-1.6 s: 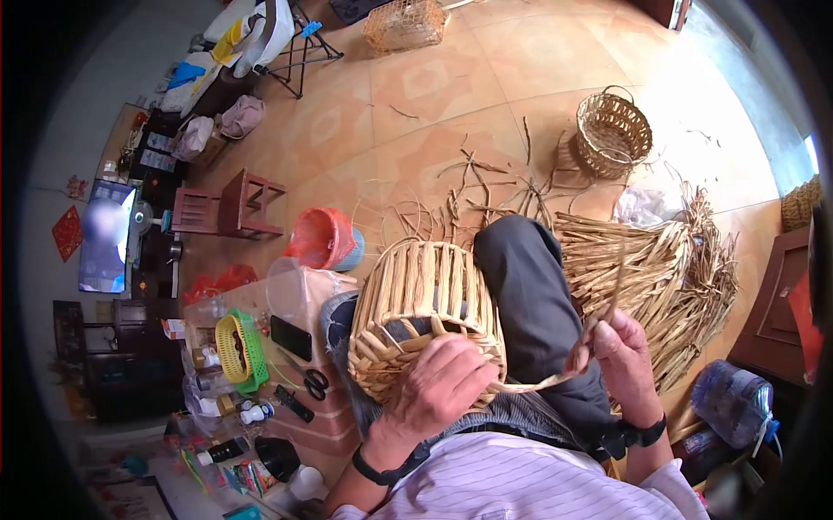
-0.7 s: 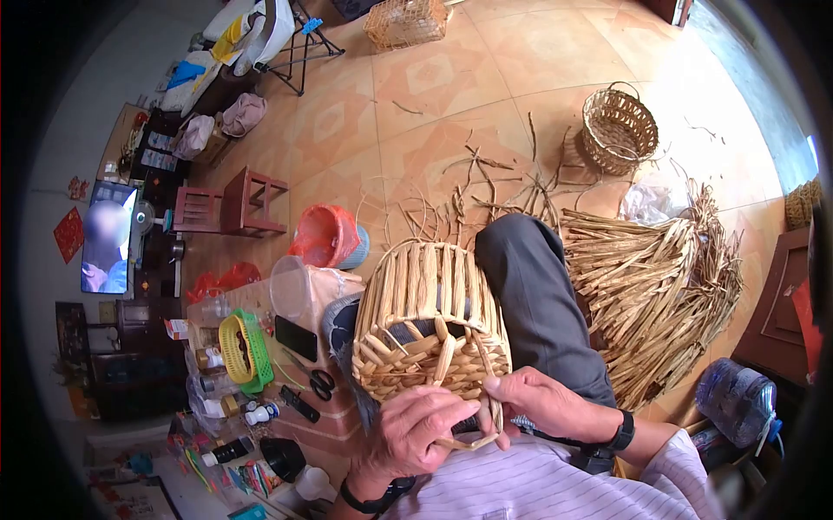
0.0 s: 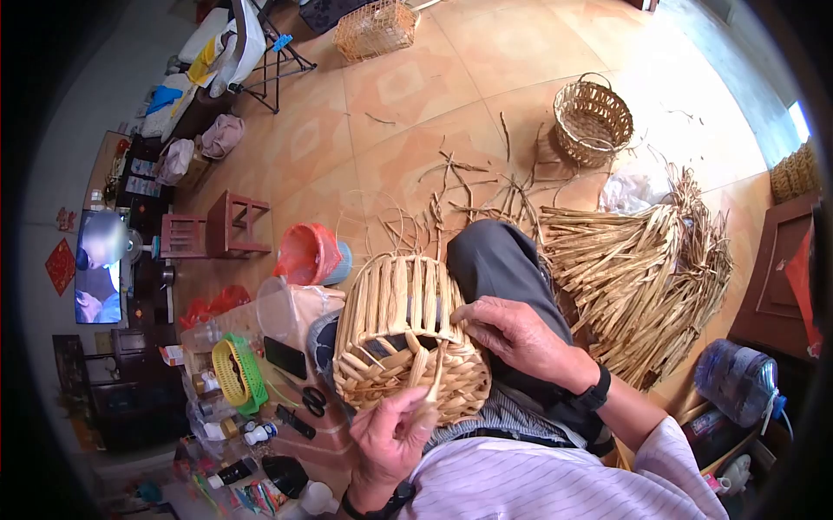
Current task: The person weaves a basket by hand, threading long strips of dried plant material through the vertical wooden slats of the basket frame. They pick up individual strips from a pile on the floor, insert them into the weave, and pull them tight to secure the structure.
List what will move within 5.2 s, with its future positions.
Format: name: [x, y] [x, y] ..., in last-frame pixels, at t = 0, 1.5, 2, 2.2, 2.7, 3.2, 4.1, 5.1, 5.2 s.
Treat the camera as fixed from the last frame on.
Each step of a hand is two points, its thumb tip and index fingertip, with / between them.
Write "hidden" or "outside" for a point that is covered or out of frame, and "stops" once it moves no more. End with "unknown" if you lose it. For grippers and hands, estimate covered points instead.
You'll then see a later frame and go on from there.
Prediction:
partly woven straw basket: [409, 338] [405, 342] [407, 341] [409, 339] [410, 338] [411, 334] [388, 344] [385, 350] [386, 352]
long dried weaving strip: [436, 377] [431, 378] [429, 371] [431, 369] [433, 375] [439, 377] hidden [518, 275] [519, 273]
left hand: [431, 408]/[417, 388] [409, 409]/[423, 373] [403, 407]/[418, 370] [405, 411]/[419, 372] [413, 414]/[428, 375] [418, 414]/[431, 372] [423, 413]/[429, 371] [424, 368]/[426, 339] [419, 364]/[424, 338]
right hand: [470, 332]/[460, 320] [450, 331]/[462, 340] [456, 299]/[454, 301] [462, 305]/[456, 305] [465, 299]/[456, 298] [488, 294]/[476, 288] [488, 344]/[501, 346] [569, 231]/[574, 230] [570, 225]/[572, 228]

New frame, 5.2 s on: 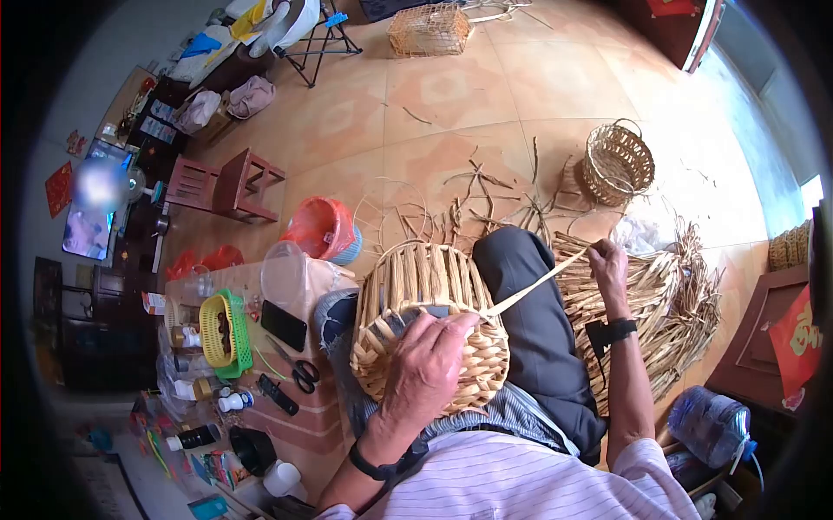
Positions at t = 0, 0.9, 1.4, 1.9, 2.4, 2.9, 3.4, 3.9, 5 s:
partly woven straw basket: [428, 325] [422, 325] [408, 332] [402, 330] [412, 327] [417, 320] [404, 327] [401, 329] [407, 324]
long dried weaving strip: [535, 285] [555, 349] [512, 310] [510, 303] [507, 296] [512, 300] [503, 296] stops
left hand: [457, 343]/[473, 316] [444, 351]/[470, 319] [462, 354]/[469, 319] [465, 354]/[469, 316] [464, 356]/[474, 326] [458, 353]/[471, 330] [467, 351]/[465, 343] [463, 354]/[463, 338] [454, 348]/[465, 333]
right hand: [590, 249]/[590, 253] [671, 352]/[654, 370] [535, 320]/[534, 320] [504, 306]/[502, 305] [515, 327]/[512, 316] [494, 343]/[504, 333] [497, 325]/[502, 320] [491, 326]/[487, 318] [484, 324]/[491, 319]

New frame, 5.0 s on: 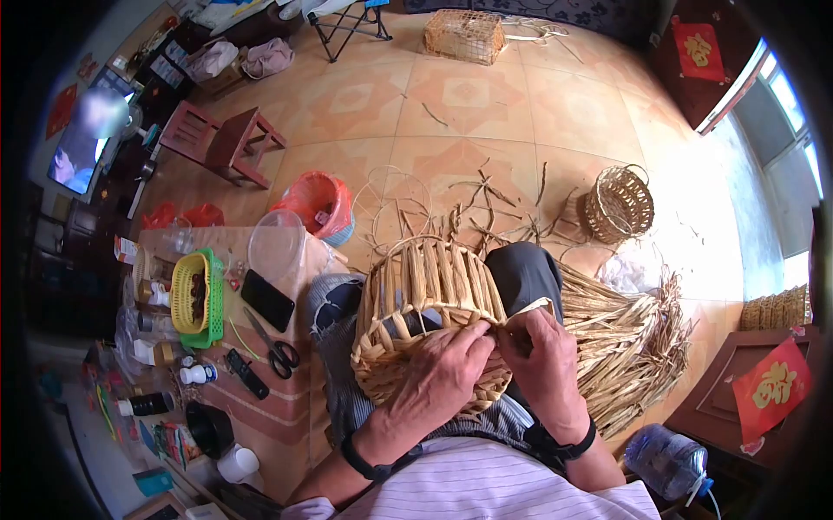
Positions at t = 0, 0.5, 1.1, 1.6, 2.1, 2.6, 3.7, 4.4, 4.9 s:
long dried weaving strip: [531, 307] [530, 306] [529, 305] [528, 311] [497, 333] [484, 334] [399, 333] [389, 334] [388, 329]
left hand: [475, 355]/[488, 340] [495, 335]/[487, 314] [493, 339]/[484, 285] [490, 337]/[494, 314] [428, 344]/[448, 332] [381, 343]/[389, 346] [274, 331]/[275, 333] [260, 332]/[258, 336] [255, 321]/[253, 321]
right hand: [505, 334]/[516, 330] [516, 326]/[522, 325] [516, 333]/[526, 327] [521, 339]/[529, 333] [530, 342]/[540, 327] [506, 329]/[509, 324] [506, 336]/[513, 334] [494, 335]/[510, 332] [494, 338]/[510, 332]

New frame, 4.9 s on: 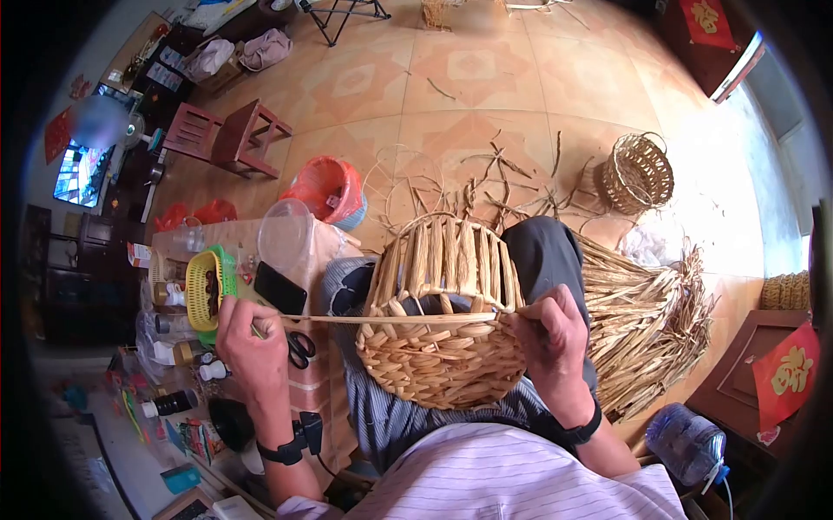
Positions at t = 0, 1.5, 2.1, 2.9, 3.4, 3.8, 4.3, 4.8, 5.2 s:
partly woven straw basket: [441, 313] [417, 323] [419, 323] [424, 326] [423, 331] [445, 318] [446, 322] [445, 313] [432, 319]
long dried weaving strip: [393, 318] [472, 293] [476, 291] [434, 316] [418, 314] [404, 308] [386, 326] [363, 349] [447, 293]
left hand: [260, 317]/[258, 318] [462, 306]/[446, 271] [455, 320]/[440, 261] [399, 320]/[387, 309] [363, 304]/[379, 304] [362, 305]/[385, 303] [360, 302]/[369, 298] [366, 352]/[353, 349] [406, 313]/[404, 298]
right hand: [508, 323]/[524, 317] [497, 313]/[500, 315] [482, 323]/[475, 305] [482, 321]/[487, 309] [491, 301]/[508, 293] [515, 272]/[525, 269] [526, 279]/[533, 265] [380, 361]/[379, 343] [489, 303]/[493, 296]

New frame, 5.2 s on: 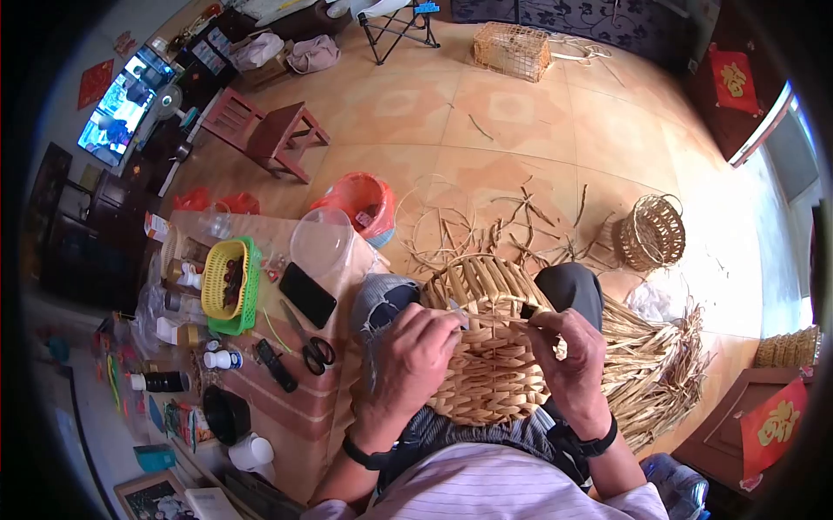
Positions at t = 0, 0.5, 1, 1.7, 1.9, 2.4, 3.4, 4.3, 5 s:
long dried weaving strip: [496, 320] [526, 326] [503, 323] [472, 318] [472, 317] [426, 333] [419, 341] [523, 318] [537, 323]
bundle of dried plant strips: [649, 367] [649, 367] [649, 367] [649, 367] [649, 367] [649, 367] [649, 367] [649, 367] [691, 348]
left hand: [453, 334]/[456, 320] [459, 328]/[464, 285] [465, 335]/[459, 280] [461, 327]/[456, 311] [459, 336]/[455, 325] [378, 356]/[388, 331] [377, 353]/[377, 348] [493, 328]/[502, 311] [522, 333]/[526, 319]
right hand: [531, 333]/[537, 327] [522, 347]/[530, 348] [483, 325]/[491, 328] [486, 322]/[489, 319] [488, 326]/[489, 319] [488, 329]/[489, 319] [589, 302]/[587, 294] [629, 366]/[629, 364] [606, 374]/[606, 373]

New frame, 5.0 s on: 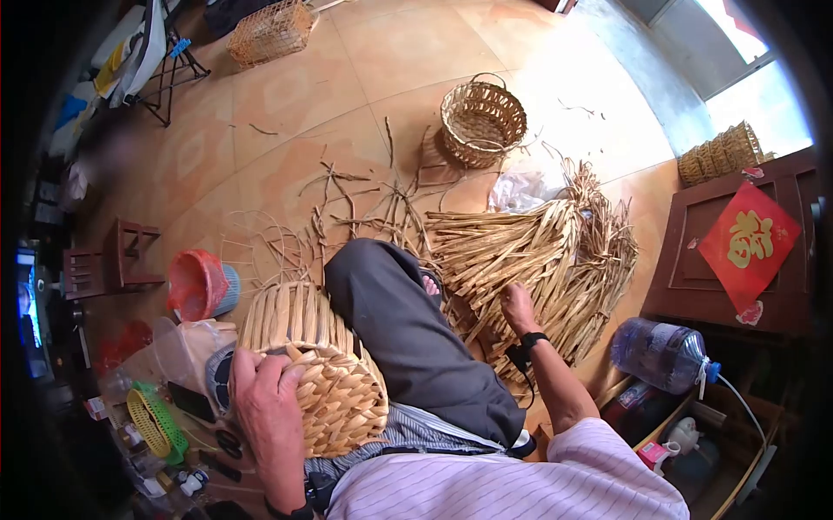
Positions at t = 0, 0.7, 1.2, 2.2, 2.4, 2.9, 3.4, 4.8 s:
long dried weaving strip: [305, 357] [247, 413] [244, 407] [248, 419] [248, 416] [246, 410] [243, 408] [241, 417]
bundle of dried plant strips: [544, 270] [531, 236] [524, 235] [505, 217] [512, 227] [524, 246] [524, 252] [532, 253]
left hand: [295, 376]/[284, 365] [216, 406]/[209, 400] [217, 400]/[212, 394] [219, 410]/[213, 398] [219, 409]/[213, 400] [216, 400]/[211, 395] [213, 395]/[212, 396] [211, 402]/[212, 402]
right hand: [503, 294]/[504, 293] [468, 263]/[467, 251] [509, 285]/[512, 288] [512, 270]/[513, 267] [523, 286]/[523, 279] [527, 294]/[528, 290] [513, 290]/[518, 286] [470, 290]/[471, 286]

